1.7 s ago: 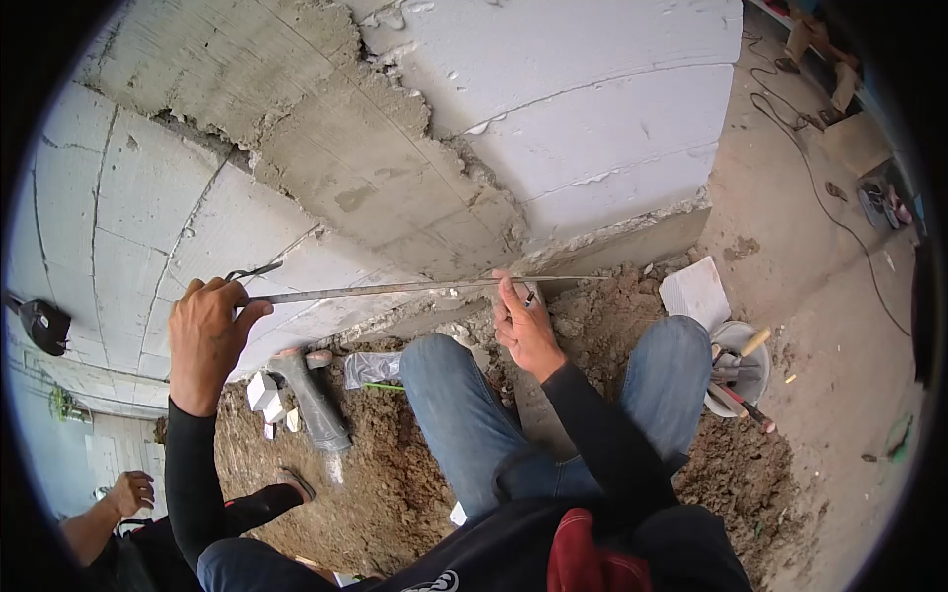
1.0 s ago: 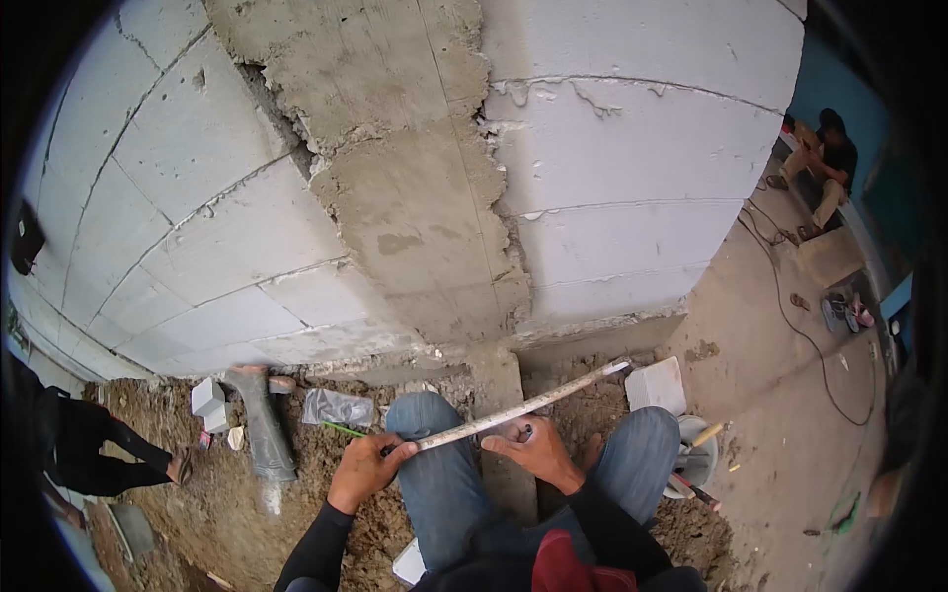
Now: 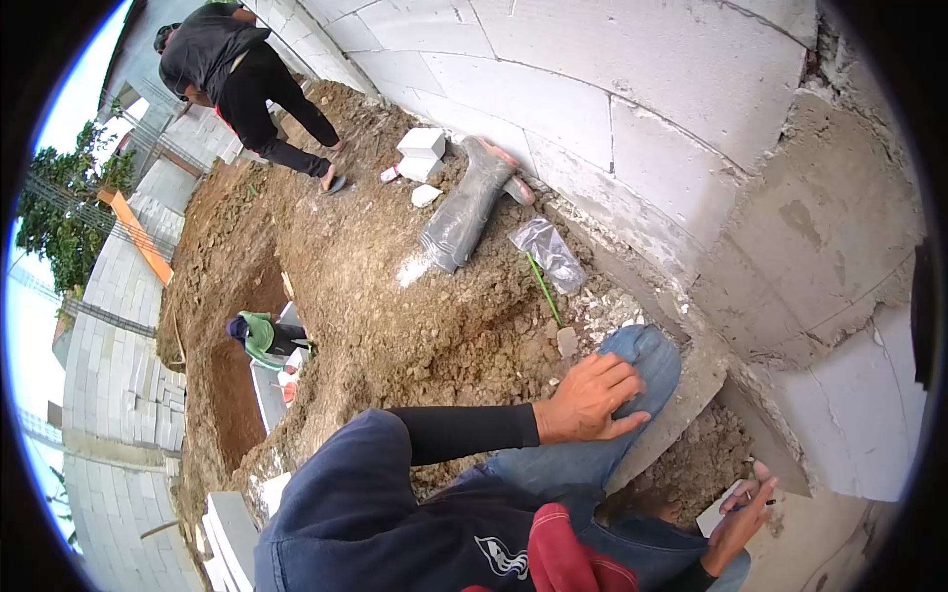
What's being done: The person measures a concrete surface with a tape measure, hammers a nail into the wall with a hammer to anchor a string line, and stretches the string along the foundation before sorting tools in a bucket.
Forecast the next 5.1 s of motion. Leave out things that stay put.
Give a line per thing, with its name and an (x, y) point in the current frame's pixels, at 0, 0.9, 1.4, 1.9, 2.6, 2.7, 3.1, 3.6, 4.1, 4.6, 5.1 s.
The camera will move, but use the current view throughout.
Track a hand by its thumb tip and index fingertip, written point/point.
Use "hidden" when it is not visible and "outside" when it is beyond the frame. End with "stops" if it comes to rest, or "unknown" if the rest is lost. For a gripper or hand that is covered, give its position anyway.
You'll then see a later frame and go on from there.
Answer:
black and yellow tape measure: hidden hidden hidden hidden (518, 377) (510, 386) (455, 446) (404, 497) (412, 485) (420, 442) (633, 429)
blue marker pen: (748, 505) (734, 480) (737, 474) (722, 461) (720, 463) (721, 462) (743, 459) (725, 461) (722, 463) (723, 462) (714, 461)
left hand: (642, 416)/(637, 391) (638, 430)/(655, 388) (636, 429)/(649, 388) (632, 423)/(633, 389) (540, 387)/(525, 373) (526, 398)/(508, 382) (424, 463)/(402, 450) (419, 497)/(400, 491) (425, 484)/(407, 479) (430, 441)/(421, 437) (626, 449)/(663, 424)
right hand: (777, 479)/(759, 466) (733, 454)/(714, 459) (737, 449)/(721, 453) (720, 435)/(702, 444) (713, 444)/(703, 454) (713, 445)/(704, 454) (739, 438)/(722, 445) (717, 441)/(707, 447) (711, 445)/(706, 454) (714, 444)/(710, 447) (710, 440)/(696, 449)

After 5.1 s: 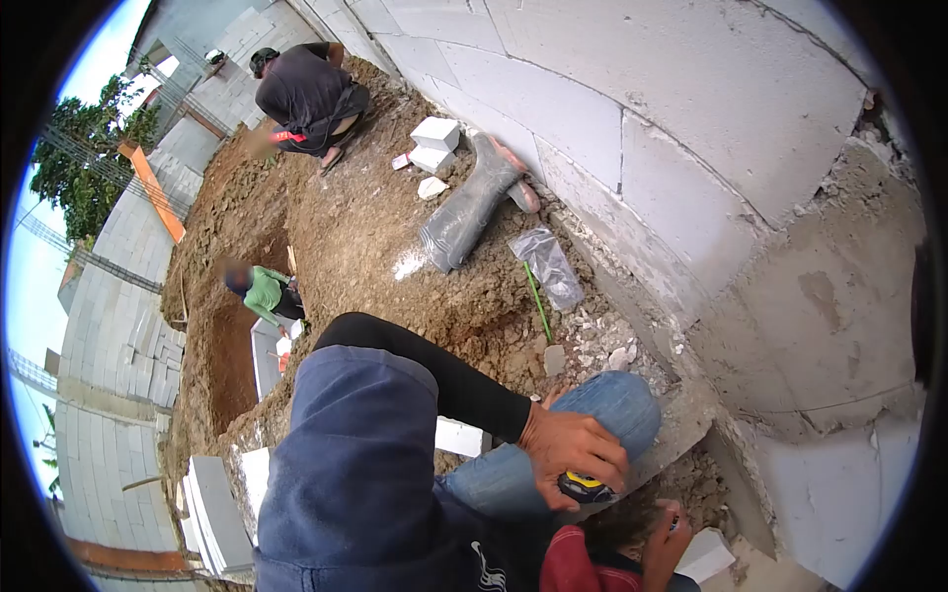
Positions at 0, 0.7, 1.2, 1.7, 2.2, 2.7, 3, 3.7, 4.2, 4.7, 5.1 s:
black and yellow tape measure: (585, 485) (637, 460) (539, 483) outside hidden outside outside (239, 525) (124, 310) (273, 176) (356, 198)
blue marker pen: (674, 522) (753, 540) hidden hidden hidden hidden outside outside outside (383, 104) (397, 140)
left hand: (573, 504)/(617, 487) (631, 493)/(661, 447) (565, 492)/(536, 467) outside outside outside (259, 578)/outside (226, 485)/(252, 501) (123, 292)/(147, 292) (277, 167)/(295, 167) (359, 197)/(370, 199)
right hand: (673, 502)/(660, 504) (670, 528)/(661, 554) (863, 499)/(832, 502) unknown

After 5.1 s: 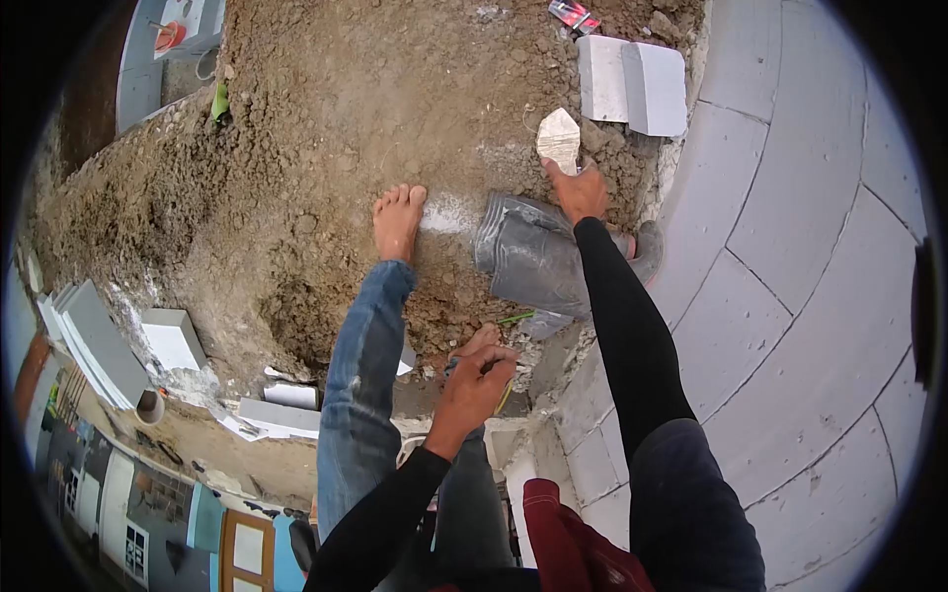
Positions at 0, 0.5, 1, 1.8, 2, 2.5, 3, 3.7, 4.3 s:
black and yellow tape measure: (501, 394) (495, 372) (523, 499) (501, 571) (524, 584) outside outside outside outside
blue marker pen: (613, 344) (577, 238) hidden hidden hidden hidden hidden hidden outside
white block wound with string: (558, 141) (560, 206) (567, 503) (552, 567) (559, 583) (563, 576) (540, 589) outside outside
left hand: (502, 365)/(508, 365) (491, 341)/(498, 333) (556, 462)/(563, 455) (526, 567)/(528, 554) (568, 586)/(564, 560) outside outside outside outside
right hand: (545, 165)/(587, 170) (573, 207)/(555, 215) (593, 521)/(563, 507) outside/(564, 574) outside/(561, 590) outside outside outside outside

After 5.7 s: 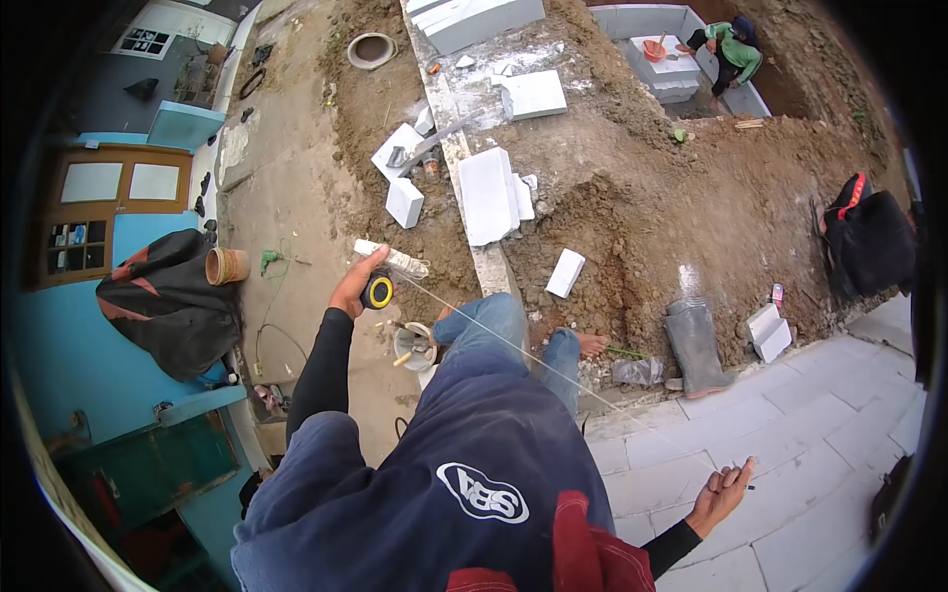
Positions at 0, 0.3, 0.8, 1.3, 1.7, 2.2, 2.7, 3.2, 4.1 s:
black and yellow tape measure: (378, 292) (340, 269) (270, 308) (261, 338) (237, 339) (250, 281) (264, 286) (266, 283) (275, 327)
blue marker pen: (745, 485) (706, 463) hidden hidden hidden (397, 363) (289, 344) (297, 350) (322, 418)
white block wound with string: (391, 259) (352, 232) (268, 281) (255, 308) (240, 314) (260, 269) (264, 278) (266, 282) (280, 346)
left hand: (384, 247)/(390, 255) (329, 226)/(351, 240) (269, 280)/(280, 291) (254, 310)/(269, 322) (229, 311)/(245, 324) (255, 257)/(260, 271) (278, 275)/(278, 289) (280, 273)/(279, 284) (292, 324)/(288, 328)
right hand: (751, 463)/(750, 456) (708, 438)/(702, 441) (596, 407)/(586, 422) (520, 275)/(530, 280) (484, 321)/(485, 326) (397, 346)/(398, 348) (291, 335)/(295, 339) (297, 343)/(301, 347) (323, 413)/(324, 411)

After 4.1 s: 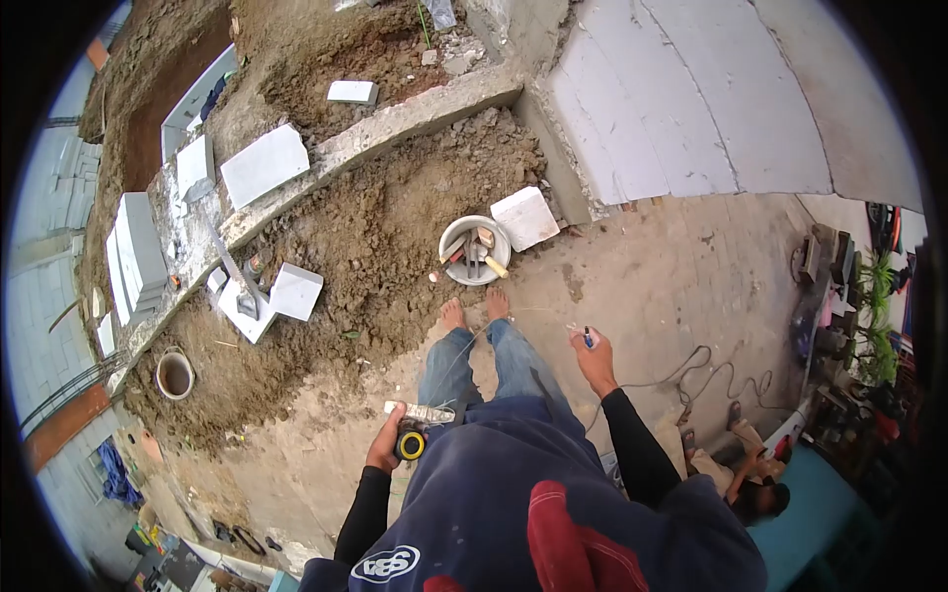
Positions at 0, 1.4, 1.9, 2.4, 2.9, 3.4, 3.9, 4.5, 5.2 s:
black and yellow tape measure: (410, 443) (295, 246) (416, 145) (442, 158) hidden hidden hidden hidden hidden
blue marker pen: (588, 339) hidden hidden (509, 251) (508, 273) (513, 249) (512, 255) (502, 252) (488, 252)
white block wound with string: (419, 413) (310, 171) (459, 95) (488, 163) (480, 180) stops
wooden brush: (486, 237) (486, 237) (486, 237) (486, 237) (486, 237) (486, 237) (486, 237) (486, 237) (468, 248)
left hand: (399, 403)/(416, 418) (277, 195)/(292, 210) (449, 126)/(425, 136) (471, 170)/(447, 163) (448, 176)/(443, 162) (512, 209)/(515, 205) (518, 233)/(520, 234) (530, 196)/(538, 194) (533, 196)/(539, 197)
right hand: (575, 335)/(573, 338) (697, 326)/(692, 326) (606, 319)/(600, 324) (509, 236)/(507, 238) (510, 257)/(509, 260) (514, 232)/(516, 230) (511, 238)/(513, 237) (501, 255)/(499, 259) (473, 256)/(478, 254)

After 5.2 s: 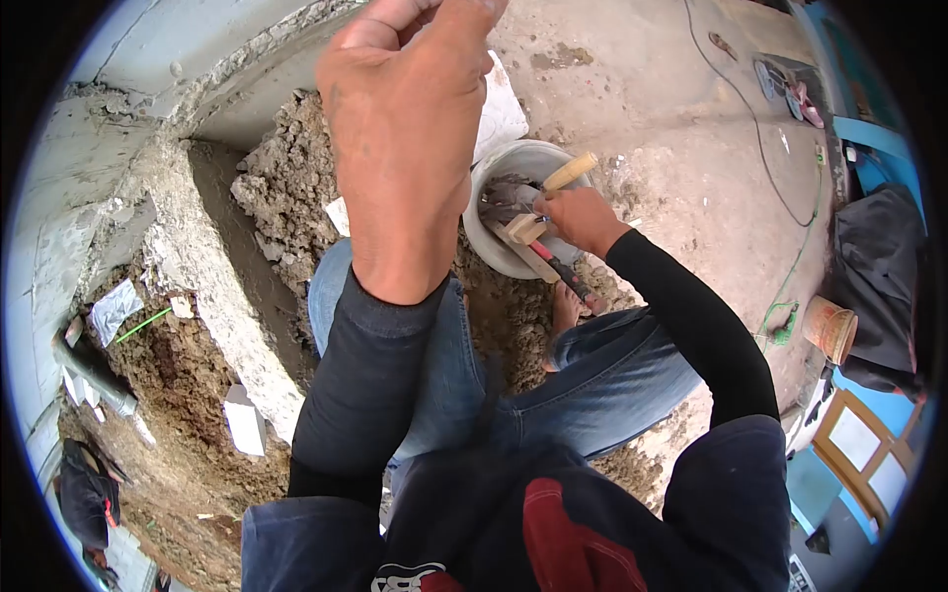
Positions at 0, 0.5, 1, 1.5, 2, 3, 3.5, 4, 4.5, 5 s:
blue marker pen: (545, 189) (542, 209) (514, 178) (495, 206) hidden hidden hidden hidden hidden hidden
trowel with wooden handle: (561, 178) (561, 178) (561, 178) (561, 178) (561, 178) (561, 178) (561, 178) (561, 178) (533, 194) (547, 187)
wooden brush: (526, 226) (519, 210) (501, 226) stops
left hand: outside outside outside outside (516, 14)/(522, 22) (671, 93)/(665, 83) (480, 59)/(476, 58) (472, 54)/(469, 48) (462, 48)/(455, 39) (459, 41)/(456, 32)
right hand: (551, 220)/(545, 209) (542, 221)/(543, 204) (521, 184)/(522, 187) (494, 212)/(507, 214) (485, 219)/(492, 216) (532, 203)/(538, 200) (564, 234)/(568, 231) (547, 224)/(555, 216) (536, 175)/(537, 163) (552, 173)/(567, 146)

